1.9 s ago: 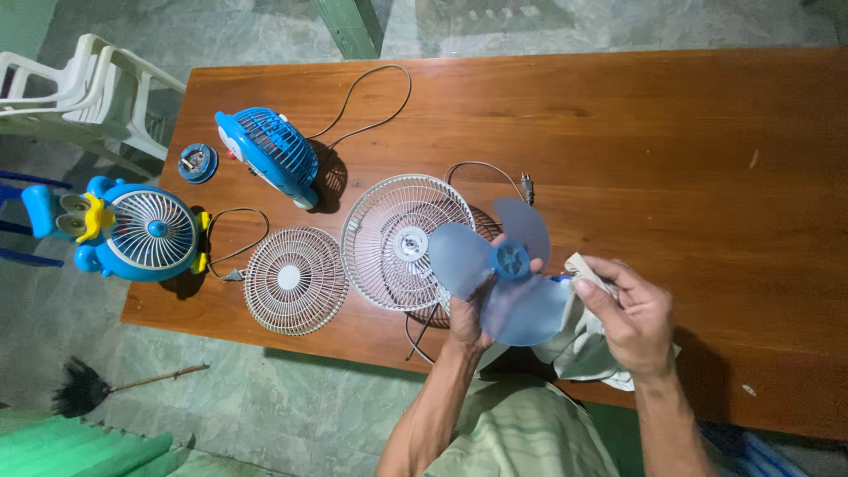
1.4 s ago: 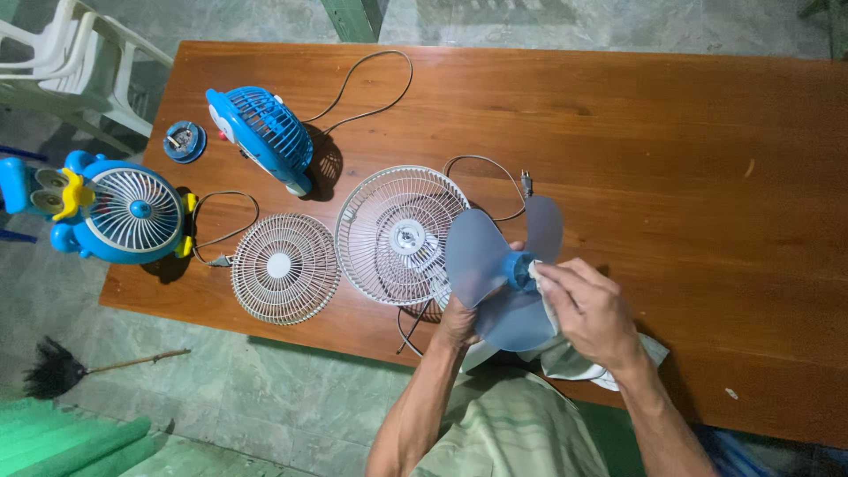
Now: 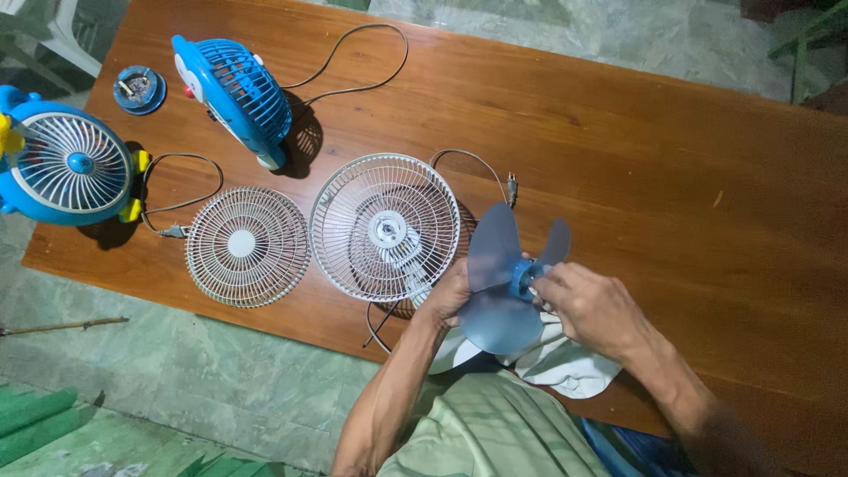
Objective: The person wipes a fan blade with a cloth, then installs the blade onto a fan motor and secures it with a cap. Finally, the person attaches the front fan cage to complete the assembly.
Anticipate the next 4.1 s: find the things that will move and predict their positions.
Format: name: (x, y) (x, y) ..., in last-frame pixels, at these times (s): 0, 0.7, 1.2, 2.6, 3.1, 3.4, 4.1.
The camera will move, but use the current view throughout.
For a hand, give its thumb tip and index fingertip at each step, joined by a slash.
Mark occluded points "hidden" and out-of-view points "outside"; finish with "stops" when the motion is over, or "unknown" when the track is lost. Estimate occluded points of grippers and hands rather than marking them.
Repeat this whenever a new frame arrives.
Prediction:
translucent blue three-blade fan propeller: (521, 280) (526, 274) (500, 272) (518, 278) (520, 269) (524, 269) (496, 270)
white cloth rag: (567, 358) (555, 350) (565, 334) (532, 358) (533, 356) (550, 351) (572, 346)
left hand: (501, 274)/(521, 260) (513, 282)/(525, 264) (481, 274)/(506, 252) (500, 286)/(519, 262) (497, 276)/(513, 254) (509, 282)/(518, 267) (503, 278)/(518, 256)
right hand: (553, 300)/(539, 285) (543, 273)/(547, 269) (590, 277)/(594, 264) (528, 295)/(533, 285) (538, 300)/(530, 282) (536, 284)/(537, 279) (585, 294)/(582, 287)

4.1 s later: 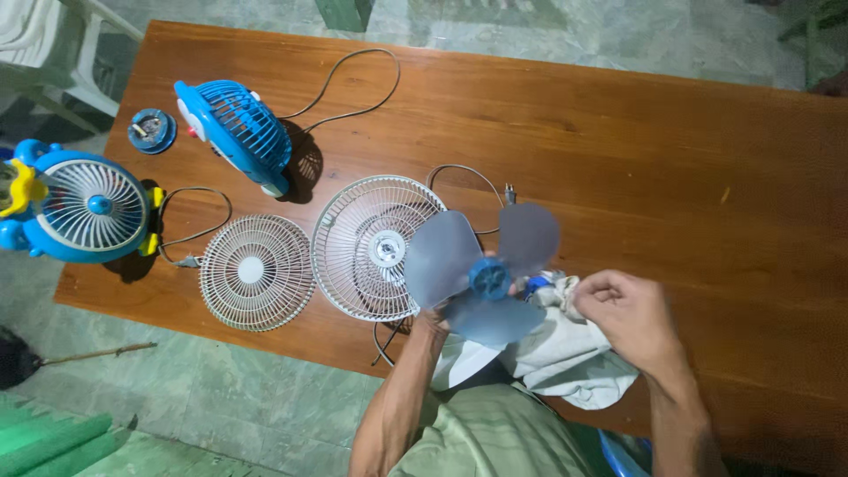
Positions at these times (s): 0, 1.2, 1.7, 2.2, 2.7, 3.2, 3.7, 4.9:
translucent blue three-blade fan propeller: (489, 278) (511, 263) (514, 257) (517, 264) (516, 260) (506, 249) (499, 242) (501, 258)
white cloth rag: (567, 351) (560, 367) (601, 377) (593, 375) (586, 364) (583, 358) (600, 378) (563, 369)
left hand: (496, 286)/(510, 263) (489, 266)/(503, 242) (494, 260)/(507, 243) (495, 259)/(508, 248) (494, 251)/(500, 241) (481, 244)/(497, 233) (476, 241)/(496, 234) (476, 254)/(497, 242)
right hand: (577, 299)/(575, 292) (542, 292)/(533, 280) (522, 291)/(522, 279) (505, 316)/(499, 304) (508, 319)/(493, 302) (502, 316)/(493, 299) (526, 313)/(519, 299) (546, 290)/(539, 284)

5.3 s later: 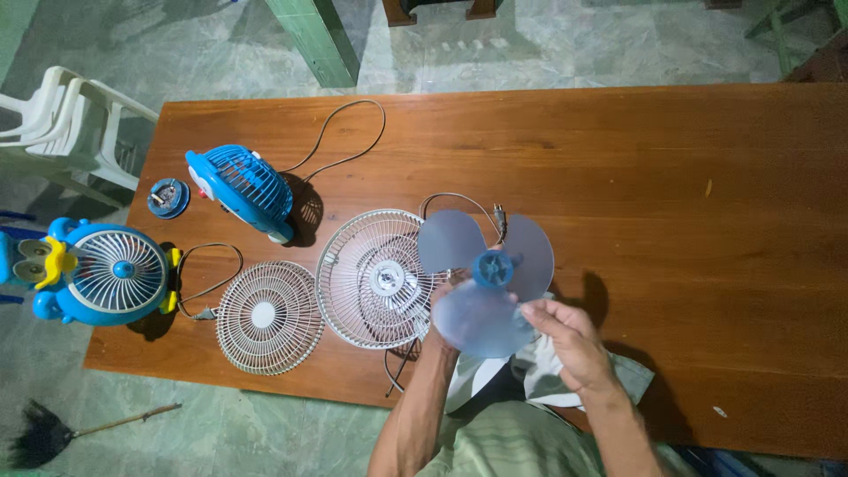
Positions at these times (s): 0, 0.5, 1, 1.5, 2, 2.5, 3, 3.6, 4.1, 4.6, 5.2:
translucent blue three-blade fan propeller: (492, 270) (484, 277) (461, 263) (481, 272) (484, 270) (485, 267) (490, 277) (472, 268) (464, 262) (467, 269) (472, 271)
white cloth rag: (550, 374) (542, 372) (555, 361) (557, 381) (599, 377) (550, 376) (589, 371) (580, 362) (583, 364) (555, 373) (554, 377)
left hand: (463, 280)/(490, 262) (502, 300)/(497, 250) (476, 279)/(506, 252) (480, 288)/(509, 273) (475, 273)/(512, 270) (480, 280)/(516, 277) (482, 305)/(518, 277) (481, 270)/(498, 257) (464, 263)/(487, 252) (463, 280)/(493, 261) (457, 281)/(497, 273)
right hand: (529, 309)/(519, 311) (523, 318)/(505, 318) (555, 317)/(539, 314) (537, 290)/(539, 270) (513, 303)/(503, 287) (511, 283)/(512, 267) (501, 307)/(488, 292) (495, 322)/(481, 310) (496, 327)/(485, 317) (531, 276)/(533, 267) (541, 304)/(542, 296)

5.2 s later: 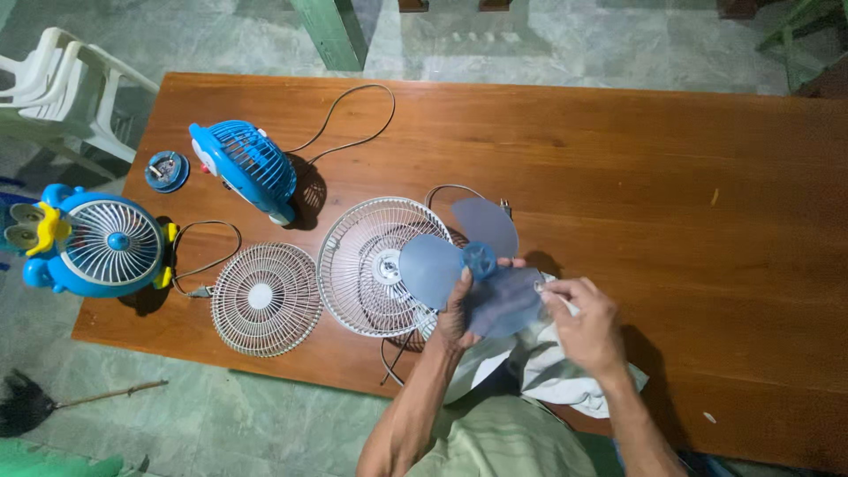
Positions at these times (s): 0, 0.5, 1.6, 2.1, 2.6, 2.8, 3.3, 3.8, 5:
translucent blue three-blade fan propeller: (478, 261) (496, 276) (488, 245) (511, 255) (502, 252) (507, 255) (511, 253) (509, 252) (494, 245)
white cloth rag: (556, 371) (576, 360) (594, 367) (566, 358) (608, 365) (561, 372) (601, 363) (604, 368) (608, 381)
left hand: (463, 271)/(504, 264) (474, 276)/(513, 284) (473, 259)/(491, 232) (494, 266)/(516, 250) (486, 259)/(520, 251) (492, 262)/(522, 252) (491, 267)/(526, 261) (491, 257)/(523, 253) (477, 248)/(501, 245)
right hand: (546, 297)/(548, 289) (573, 273)/(563, 276) (519, 318)/(506, 325) (554, 255)/(547, 251) (520, 281)/(520, 270) (527, 281)/(529, 273) (515, 286)/(513, 277) (514, 277)/(516, 270) (509, 295)/(510, 291)

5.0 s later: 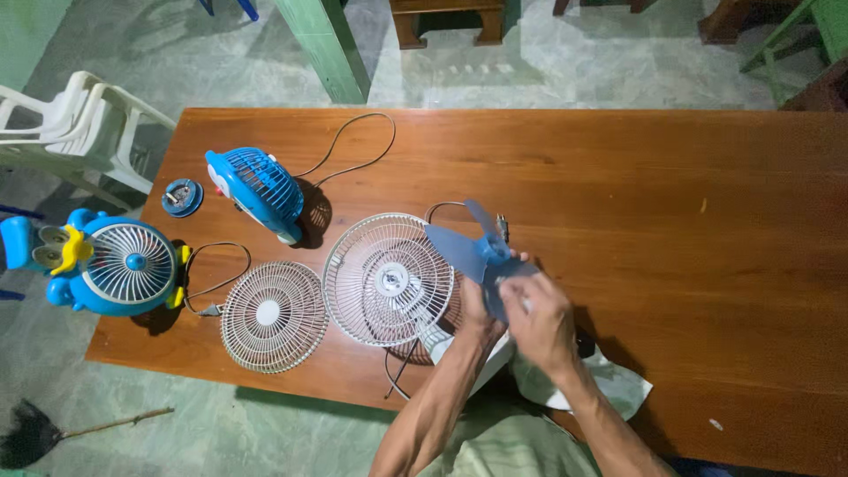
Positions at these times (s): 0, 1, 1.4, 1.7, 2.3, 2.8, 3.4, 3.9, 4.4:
translucent blue three-blade fan propeller: (492, 253) (495, 264) (500, 272) (505, 282) (505, 288) (488, 309) (499, 300) (507, 292) (509, 290)
white cloth rag: (599, 378) (559, 366) (572, 352) (557, 359) (606, 356) (549, 332) (605, 344) (606, 353) (538, 363)
left hand: (476, 256)/(498, 253) (465, 264)/(508, 261) (471, 269)/(509, 253) (471, 277)/(512, 256) (478, 288)/(515, 267) (452, 318)/(507, 293) (467, 289)/(494, 277) (491, 288)/(507, 277) (492, 286)/(507, 273)
right hand: (504, 296)/(505, 293) (554, 264)/(554, 264) (589, 277)/(585, 274) (536, 296)/(539, 287) (524, 315)/(514, 299) (548, 329)/(542, 312) (523, 320)/(521, 303) (514, 314)/(509, 302) (517, 309)/(524, 295)

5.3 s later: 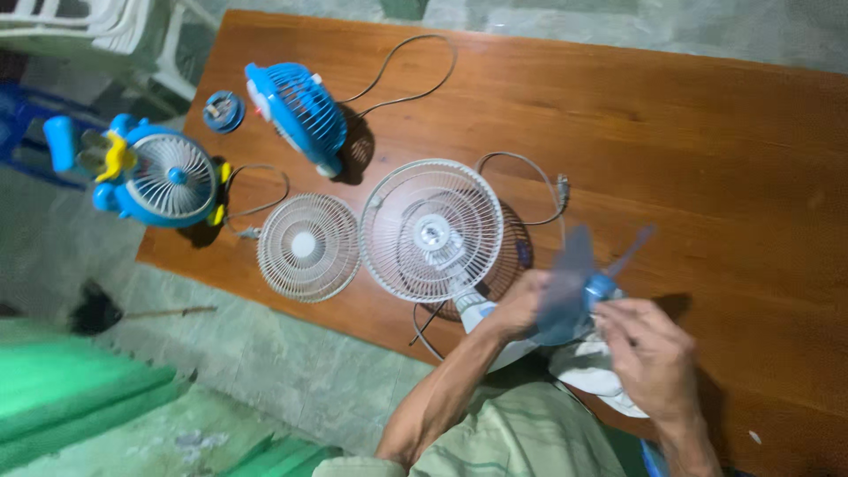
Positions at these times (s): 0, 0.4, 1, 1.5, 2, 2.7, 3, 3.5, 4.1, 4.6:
translucent blue three-blade fan propeller: (592, 291) (607, 293) (593, 288) (605, 298) (572, 265) (528, 257) (518, 268) (457, 291) (415, 314) (396, 303)
white cloth rag: (590, 371) (608, 372) (592, 366) (604, 372) (610, 355) (608, 344) (600, 350) (595, 318) stops
left hand: (578, 286)/(585, 294) (588, 296)/(607, 277) (576, 288)/(599, 271) (585, 301)/(608, 276) (575, 273)/(588, 246) (504, 261)/(544, 255) (488, 271)/(528, 261) (443, 308)/(474, 292) (409, 324)/(439, 307) (382, 315)/(410, 284)
right hand: (604, 323)/(601, 305) (617, 320)/(632, 300) (606, 329)/(607, 311) (622, 322)/(617, 315) (646, 297)/(654, 291) (658, 289)/(661, 274) (634, 296)/(642, 278) (561, 339)/(562, 323) (502, 360)/(506, 346) (483, 342)/(486, 326)

